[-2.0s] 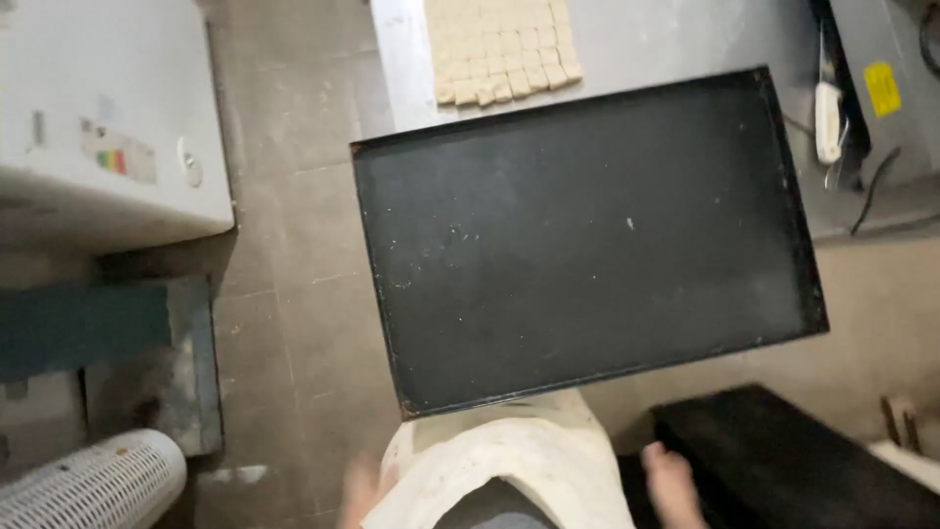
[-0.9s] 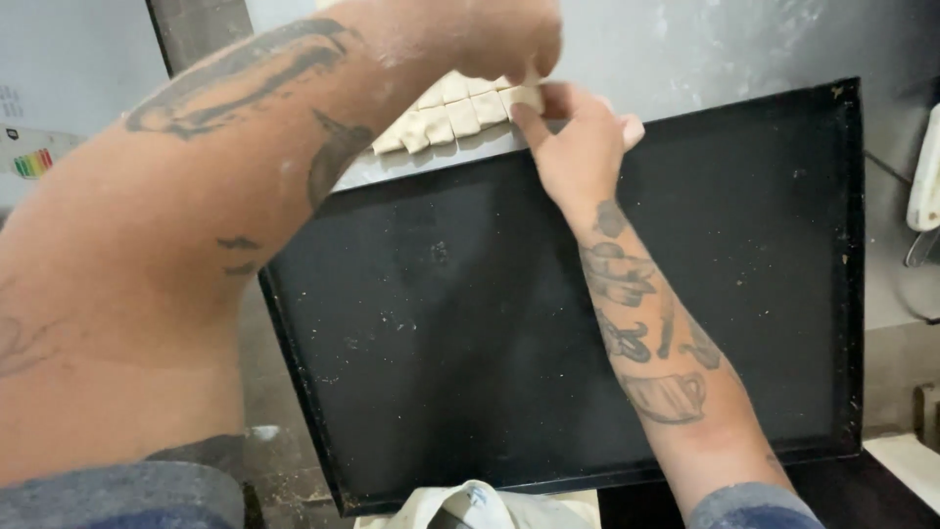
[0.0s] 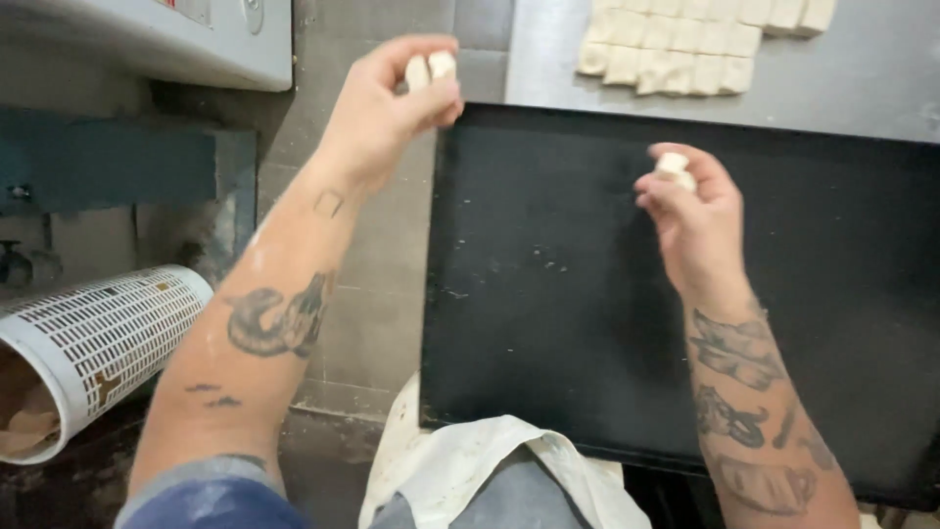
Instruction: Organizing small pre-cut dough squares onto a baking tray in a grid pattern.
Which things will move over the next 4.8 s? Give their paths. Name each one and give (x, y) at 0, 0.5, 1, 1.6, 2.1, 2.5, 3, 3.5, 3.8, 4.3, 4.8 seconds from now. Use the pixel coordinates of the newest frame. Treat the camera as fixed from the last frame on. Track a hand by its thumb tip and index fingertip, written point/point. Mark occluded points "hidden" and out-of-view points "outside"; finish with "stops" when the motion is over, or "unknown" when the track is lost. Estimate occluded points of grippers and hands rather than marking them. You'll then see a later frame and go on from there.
dough square: (442, 66) (464, 122) (456, 122) (456, 122) (472, 124) (468, 127) stops
dough square: (673, 163) (491, 126) (494, 124) (494, 124) (494, 127) stops
dough square: (417, 72) (436, 125) (451, 169) (455, 158) (455, 166) stops
dough square: (681, 182) (581, 176) (490, 171) (484, 161) (490, 170) stops
dough square: hidden hidden hidden hidden hidden hidden hidden hidden (504, 90) (463, 204) (445, 206)
dough square: hidden hidden hidden hidden hidden hidden hidden hidden (659, 159) (484, 207) (480, 207)
dough square: hidden hidden hidden hidden hidden hidden hidden hidden (481, 93) (457, 177) (438, 244)
dough square: hidden hidden hidden hidden hidden hidden hidden hidden (662, 184) (570, 226) (494, 259)
left hand: (459, 88)/(456, 51) (435, 127)/(446, 141) (449, 174)/(461, 147) (455, 168)/(457, 162) (451, 130)/(458, 130) unknown
right hand: (647, 183)/(658, 151) (495, 131)/(497, 131) (493, 181)/(483, 146) (489, 172)/(489, 164) (509, 134)/(495, 132) (725, 97)/(741, 111) (708, 100)/(717, 104) (703, 102)/(755, 83) (653, 190)/(662, 147) (495, 220)/(496, 203) (501, 265)/(481, 233)

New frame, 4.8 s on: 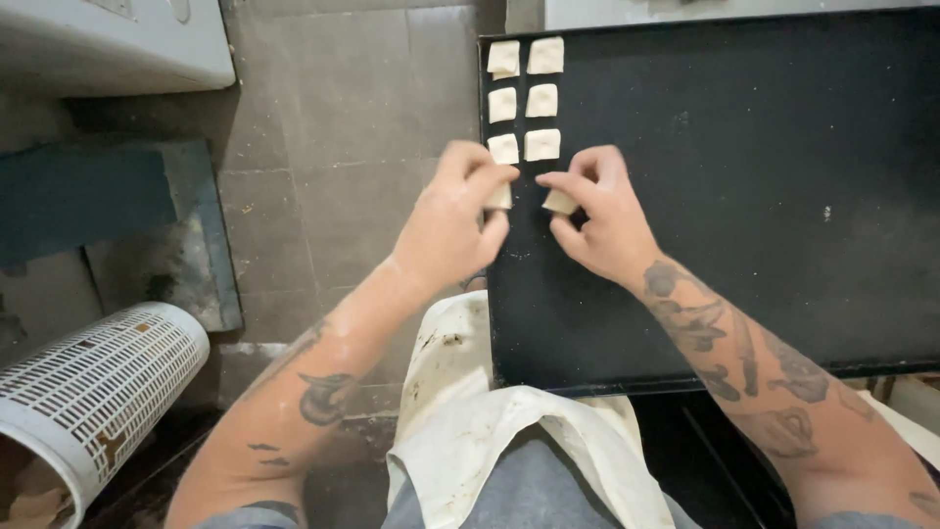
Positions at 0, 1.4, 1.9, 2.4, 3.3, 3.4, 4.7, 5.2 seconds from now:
dough square: (560, 201) (548, 185) stops
dough square: hidden hidden hidden outside (540, 222) (540, 224) (554, 223) (554, 223)
dough square: hidden hidden hidden outside (576, 248) (571, 255) (552, 260) (552, 260)
left hand: (493, 206)/(513, 177) outside unknown
right hand: (562, 208)/(542, 176) outside outside/(679, 6) (720, 12)/outside (554, 234)/(547, 223) (554, 238)/(547, 223) (642, 47)/(636, 54) outside

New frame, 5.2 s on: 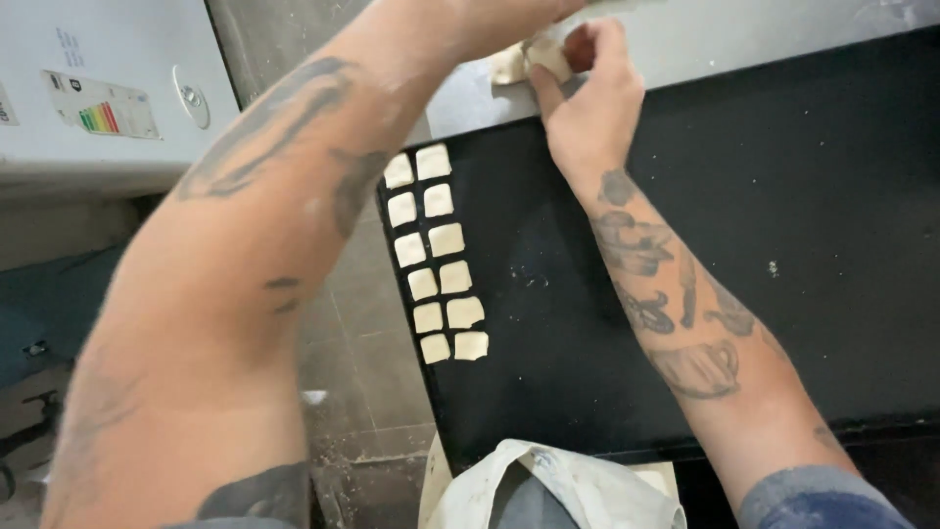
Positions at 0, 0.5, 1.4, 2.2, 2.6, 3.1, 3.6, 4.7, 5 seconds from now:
black baking tray: (712, 264) (712, 264) (712, 264) (712, 264) (712, 264) (702, 241) (685, 182) (711, 194) (711, 194)
dough square: hidden hidden (436, 387) (445, 350) (445, 350) (445, 350) (445, 350) (445, 350) hidden
dough square: hidden hidden (508, 378) (478, 336) stops
dough square: hidden hidden (413, 386) (464, 413) (455, 403) (451, 375) stops
dough square: hidden hidden (535, 386) (491, 396) (489, 390) (484, 362) stops
right hand: (536, 64)/(569, 50) (488, 90)/(512, 78) (512, 394)/(503, 354) (498, 404)/(481, 396) (492, 420)/(483, 400) (816, 434)/(834, 452) (808, 358)/(791, 376) outside outside

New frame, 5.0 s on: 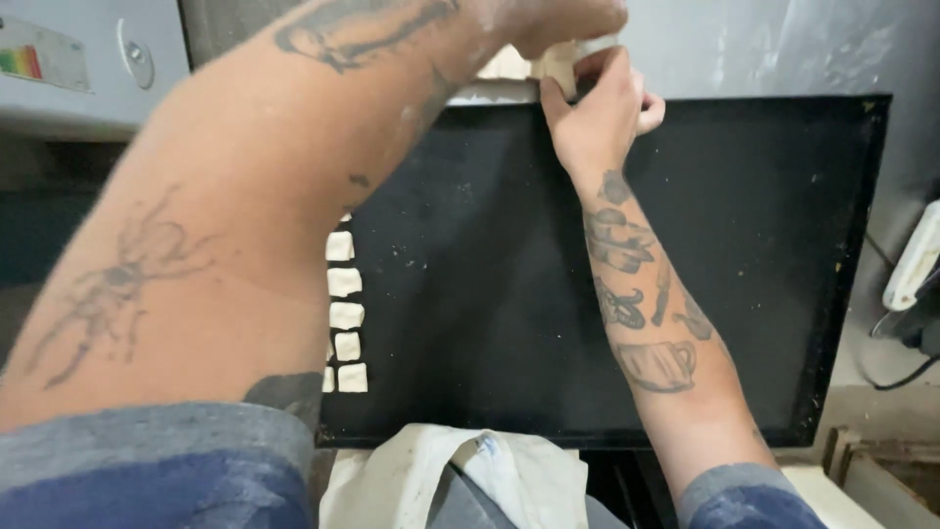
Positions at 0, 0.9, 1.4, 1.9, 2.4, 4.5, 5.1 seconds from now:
dough square: hidden (276, 412) (311, 401) (311, 426) (318, 420) (308, 383) (308, 383)
dough square: hidden (403, 380) (347, 392) (345, 415) (342, 420) (339, 381) (339, 381)
dough square: hidden (264, 413) hidden hidden hidden (311, 408) (311, 408)
dough square: hidden (420, 383) hidden hidden hidden (337, 400) (337, 400)
left hand: (543, 39)/(565, 27) (304, 418)/(301, 381) (319, 410)/(325, 392) (322, 424)/(328, 418) (328, 416)/(325, 384) unknown
right hand: (550, 77)/(580, 73) (415, 392)/(415, 353) (371, 396)/(358, 390) (369, 420)/(363, 417) (365, 409)/(361, 405) (492, 34)/(509, 42) (495, 36)/(525, 36)

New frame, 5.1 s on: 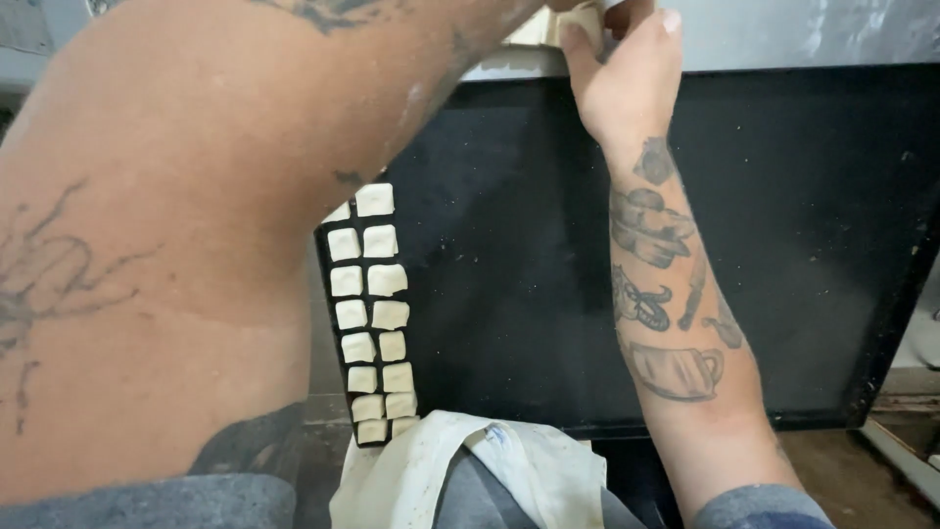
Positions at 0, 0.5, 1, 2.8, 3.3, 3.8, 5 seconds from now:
dough square: (579, 26) (616, 58) (463, 104) stops
dough square: hidden (638, 68) hidden (463, 150) stops
dough square: hidden hidden hidden hidden (510, 28) (555, 41) (442, 210)
dough square: hidden hidden hidden (577, 34) (570, 53) (562, 72) (450, 232)
right hand: (570, 22)/(604, 21) (609, 87)/(622, 34) (463, 111)/(469, 110) (559, 43)/(586, 19) (505, 38)/(546, 20) (570, 66)/(589, 19) (470, 231)/(460, 215)

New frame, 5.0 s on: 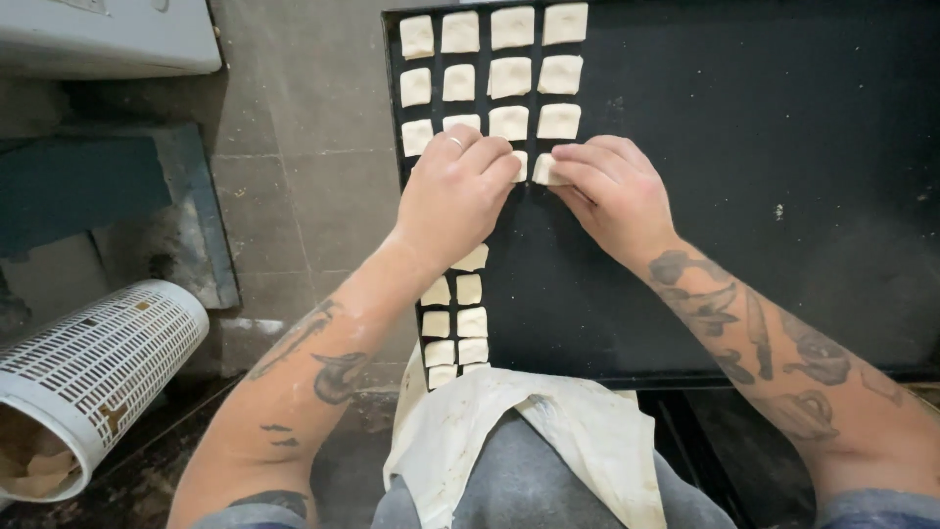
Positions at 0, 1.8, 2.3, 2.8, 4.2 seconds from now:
dough square: (519, 166) (506, 187) stops
dough square: hidden outside outside (622, 38) (548, 245)
right hand: (555, 176)/(549, 158) outside outside (605, 67)/(641, 16) (554, 256)/(550, 248)

